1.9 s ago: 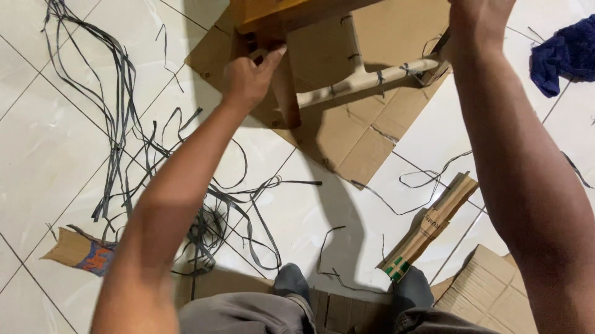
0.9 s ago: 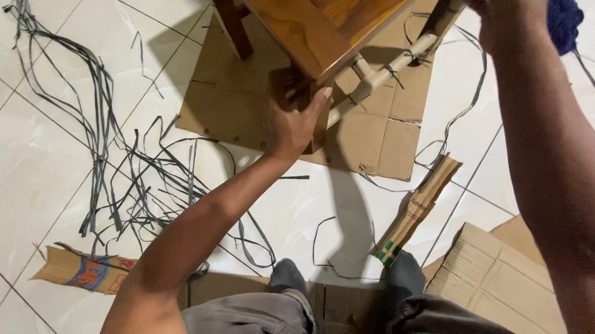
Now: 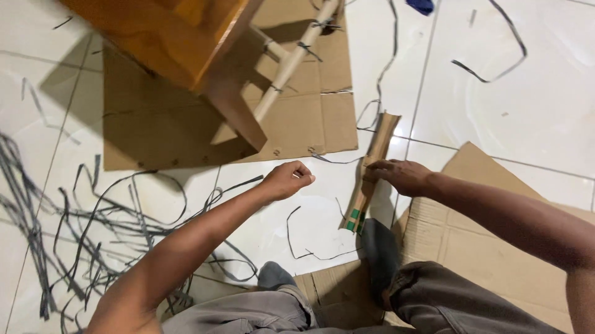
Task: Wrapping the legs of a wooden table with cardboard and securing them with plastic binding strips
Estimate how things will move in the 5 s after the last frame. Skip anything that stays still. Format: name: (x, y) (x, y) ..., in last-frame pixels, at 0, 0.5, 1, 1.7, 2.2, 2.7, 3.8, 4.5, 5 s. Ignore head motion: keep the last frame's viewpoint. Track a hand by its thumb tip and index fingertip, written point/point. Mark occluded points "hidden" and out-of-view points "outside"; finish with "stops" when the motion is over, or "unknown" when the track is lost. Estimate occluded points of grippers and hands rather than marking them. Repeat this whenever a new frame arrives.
folded cardboard strip with green print: (371, 173) (398, 142) (369, 160) (382, 163) (388, 161) stops
cardboard piece with blue and orange print: outside outside outside outside outside outside outside outside (52, 289)
wide dark plastic binding strip: hidden hidden hidden outside outside outside outside outside (88, 331)
left hand: (311, 182)/(308, 178) (327, 179)/(324, 176) (313, 179)/(311, 176) (285, 182)/(280, 178) (275, 188)/(268, 180) (273, 182)/(269, 173) (138, 321)/(133, 322) outside (138, 322)/(118, 321)
right hand: (396, 178)/(375, 174) (403, 147)/(402, 144) (375, 163)/(376, 159) (365, 158)/(368, 155) (330, 172)/(342, 163) (319, 179)/(327, 172) (250, 240)/(254, 233) (256, 243)/(258, 237) (232, 249)/(232, 240)

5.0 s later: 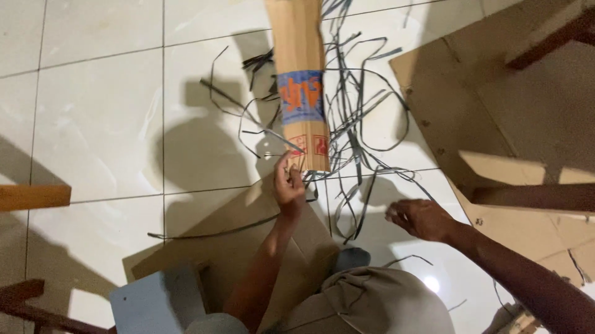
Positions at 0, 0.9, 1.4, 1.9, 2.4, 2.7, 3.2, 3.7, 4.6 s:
cardboard piece with blue and orange print: (301, 91) (546, 186) (576, 243) (593, 243) outside outside outside outside outside
wide dark plastic binding strip: (274, 135) (428, 183) (410, 198) (395, 204) (389, 209) stops
left hand: (292, 168)/(289, 153) (403, 200)/(414, 194) (461, 211)/(481, 197) (560, 242)/(547, 231) (580, 214)/(583, 183) outside outside outside/(593, 170) (585, 209)/(580, 160)
right hand: (390, 218)/(391, 211) (495, 218)/(510, 191) (502, 261)/(538, 238) (537, 252)/(587, 233) (578, 226)/outside (588, 208)/outside (573, 202)/outside (532, 209)/(566, 190) (560, 212)/(573, 211)

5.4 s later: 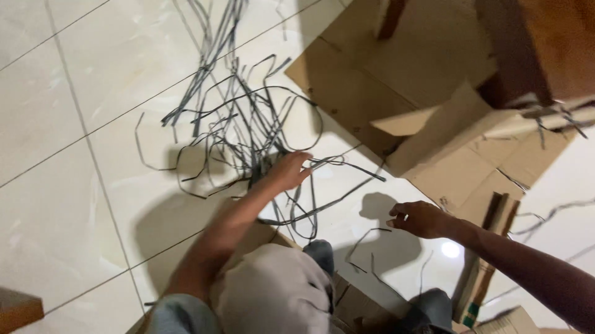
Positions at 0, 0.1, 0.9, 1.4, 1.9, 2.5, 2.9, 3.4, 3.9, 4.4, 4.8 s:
cardboard piece with blue and orange print: (444, 132) (444, 132) (444, 132) (444, 132) (444, 132) (446, 151) (449, 131) (449, 126) (444, 129) (452, 126) (450, 123)
short thin plastic binding strip: hidden hidden hidden (199, 147) (320, 158) (452, 179) (459, 155) (456, 154) (491, 170) (490, 133) (432, 77)
left hand: (310, 171)/(312, 158) (298, 180)/(298, 167) (233, 174)/(225, 165) (197, 158)/(191, 152) (314, 153)/(311, 151) (431, 179)/(414, 144) (472, 155)/(447, 112) (457, 147)/(469, 127) (447, 149)/(469, 140) (468, 147)/(468, 107) (451, 134)/(457, 100)
right hand: (391, 225)/(394, 217) (384, 225)/(387, 217) (346, 228)/(347, 223) (348, 228)/(348, 223) (342, 174)/(335, 161) (468, 181)/(468, 170) (451, 158)/(462, 143) (450, 154)/(455, 148) (494, 172)/(492, 172) (460, 139)/(475, 118) (448, 137)/(459, 109)

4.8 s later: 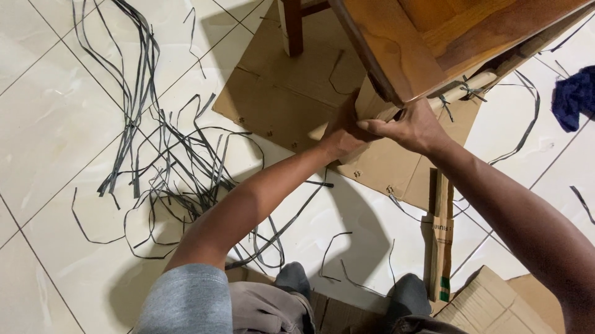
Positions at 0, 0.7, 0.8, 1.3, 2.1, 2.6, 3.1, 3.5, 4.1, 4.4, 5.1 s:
short thin plastic binding strip: (337, 74) (362, 113) (362, 114) (359, 106) (365, 115) (369, 121) stops
left hand: (373, 121)/(369, 89) (347, 86)/(352, 73) (347, 91)/(346, 91) (359, 118)/(360, 121) (368, 131)/(369, 133) (370, 133)/(374, 138) (383, 133)/(377, 134) (377, 137)/(375, 134) (373, 145)/(375, 140) (374, 139)/(370, 126) (373, 136)/(373, 128)
right hand: (365, 127)/(369, 99) (367, 119)/(372, 84) (366, 119)/(371, 86) (365, 115)/(370, 102) (406, 122)/(401, 121) (381, 152)/(377, 148) (374, 164)/(370, 163) (390, 139)/(390, 139) (375, 126)/(375, 130) (384, 125)/(382, 134) (388, 137)/(380, 130)

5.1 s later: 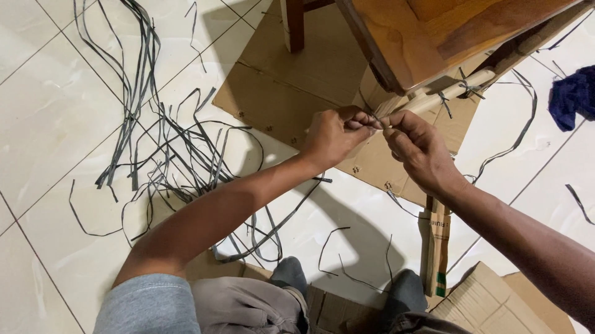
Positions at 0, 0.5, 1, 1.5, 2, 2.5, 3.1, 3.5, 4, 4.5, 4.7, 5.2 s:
left hand: (374, 132)/(374, 125) (373, 130)/(376, 130) (368, 120)/(378, 113) (372, 121)/(378, 112) (374, 123)/(378, 114) (377, 120)/(372, 120) (369, 129)/(372, 122) (371, 128)/(374, 120) (357, 117)/(358, 108) (352, 121)/(348, 128) (359, 124)/(347, 139) (361, 122)/(365, 125)
right hand: (389, 133)/(381, 126) (393, 134)/(388, 125) (389, 133)/(385, 126) (381, 122)/(387, 122) (389, 119)/(395, 119) (387, 118)/(389, 120) (386, 126)/(392, 127) (384, 124)/(389, 126) (405, 108)/(409, 111) (407, 124)/(405, 116) (405, 123)/(398, 116) (412, 121)/(401, 132)

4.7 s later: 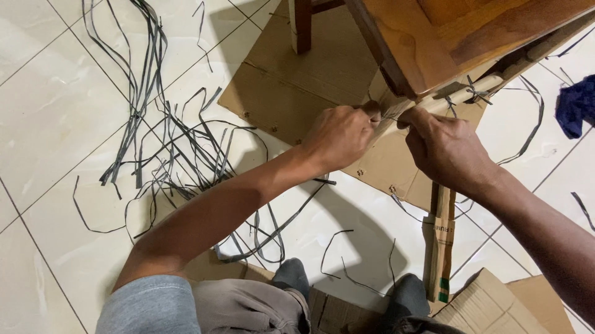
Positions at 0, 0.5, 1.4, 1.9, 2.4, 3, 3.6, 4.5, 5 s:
left hand: (366, 127)/(354, 141) (369, 125)/(373, 128) (363, 119)/(354, 123) (373, 127)/(374, 126) (378, 123)/(365, 129) (380, 122)/(378, 123) (379, 123)/(374, 122) (374, 126)/(360, 129) (376, 124)/(372, 120)
right hand: (413, 128)/(406, 121) (419, 126)/(409, 136) (417, 135)/(404, 124) (395, 132)/(389, 124) (391, 122)/(393, 123) (393, 124)/(401, 124) (394, 124)/(396, 128) (382, 126)/(384, 127) (381, 127)/(383, 126)

